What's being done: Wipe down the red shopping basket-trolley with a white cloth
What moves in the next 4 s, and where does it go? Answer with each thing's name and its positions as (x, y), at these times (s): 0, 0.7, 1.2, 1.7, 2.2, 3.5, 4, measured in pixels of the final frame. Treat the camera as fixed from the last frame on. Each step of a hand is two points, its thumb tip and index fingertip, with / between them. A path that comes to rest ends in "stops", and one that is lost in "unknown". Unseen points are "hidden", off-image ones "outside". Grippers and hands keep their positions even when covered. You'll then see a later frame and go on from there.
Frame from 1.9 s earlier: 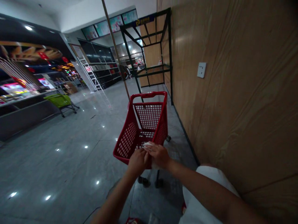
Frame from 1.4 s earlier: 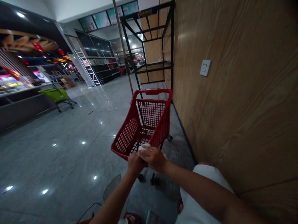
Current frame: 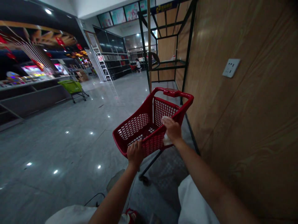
white cloth: (166, 125) (178, 112) (150, 136) (145, 137) (165, 123) stops
right hand: (167, 126)/(160, 121) (179, 117)/(172, 111) (151, 138)/(143, 134) (146, 142)/(140, 137) (168, 128)/(161, 121) (167, 130)/(160, 122) (171, 127)/(164, 120)

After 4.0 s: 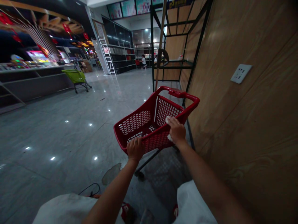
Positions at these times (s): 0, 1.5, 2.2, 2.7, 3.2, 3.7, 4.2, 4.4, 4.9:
white cloth: (169, 123) (150, 134) (145, 137) (151, 134) (170, 125) (165, 129) (147, 140) (168, 128) (146, 139)
right hand: (172, 126)/(166, 118) (156, 140)/(147, 137) (150, 142)/(141, 136) (154, 141)/(148, 133) (171, 129)/(166, 120) (168, 131)/(161, 124) (150, 145)/(142, 137) (172, 130)/(166, 121) (150, 146)/(142, 137)

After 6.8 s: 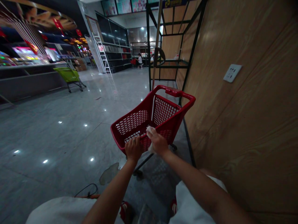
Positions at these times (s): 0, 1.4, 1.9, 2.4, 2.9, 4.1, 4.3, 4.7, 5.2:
white cloth: (150, 133) (152, 132) (168, 121) (153, 128) (143, 135) (149, 131) (146, 135) (158, 125) (174, 118)
right hand: (154, 139)/(147, 131) (157, 138)/(149, 129) (171, 126)/(166, 116) (158, 133)/(151, 126) (147, 140)/(140, 133) (153, 137)/(146, 130) (151, 138)/(143, 132) (161, 131)/(155, 123) (175, 123)/(171, 114)

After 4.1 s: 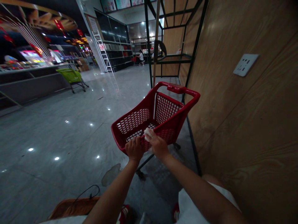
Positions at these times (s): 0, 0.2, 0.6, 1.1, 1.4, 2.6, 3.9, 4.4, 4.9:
white cloth: (148, 134) (145, 139) (158, 127) (176, 119) (144, 139) (171, 121) (176, 119) (151, 136) (144, 142)
right hand: (153, 140)/(145, 133) (150, 142)/(142, 135) (162, 134)/(154, 125) (177, 125)/(172, 115) (151, 144)/(142, 136) (173, 129)/(166, 118) (177, 125)/(172, 114) (155, 139)/(147, 131) (150, 148)/(141, 139)

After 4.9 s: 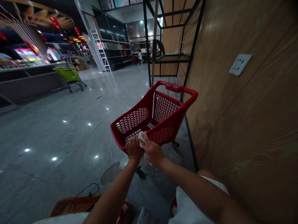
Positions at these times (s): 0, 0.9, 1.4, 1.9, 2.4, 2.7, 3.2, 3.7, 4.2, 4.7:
white cloth: (143, 139) (147, 138) (149, 132) (175, 115) (161, 129) (165, 121) (167, 122) (144, 139) (163, 123) (144, 138)
right hand: (148, 145)/(140, 137) (151, 140)/(142, 133) (155, 137)/(147, 130) (176, 121)/(171, 111) (166, 130)/(158, 121) (167, 128)/(162, 118) (171, 127)/(164, 117) (149, 144)/(140, 136) (167, 129)/(160, 119) (149, 144)/(139, 135)

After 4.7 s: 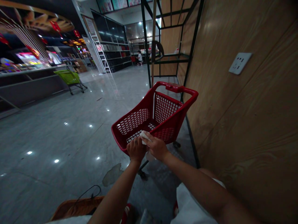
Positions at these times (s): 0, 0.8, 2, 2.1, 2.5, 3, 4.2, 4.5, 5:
white cloth: (145, 139) (162, 124) (142, 138) (147, 135) (162, 118) (156, 124) (139, 137) (159, 123) (141, 135)
left hand: (144, 141)/(141, 137) (142, 142)/(141, 137) (139, 137)/(137, 135) (138, 136)/(136, 134) (139, 138)/(137, 137) (136, 137)/(135, 135) (136, 138)/(135, 136) stops
right hand: (150, 145)/(140, 137) (166, 130)/(158, 121) (148, 143)/(139, 137) (152, 137)/(144, 130) (164, 122)/(158, 114) (157, 125)/(151, 118) (144, 143)/(135, 134) (161, 126)/(155, 118) (144, 139)/(137, 131)

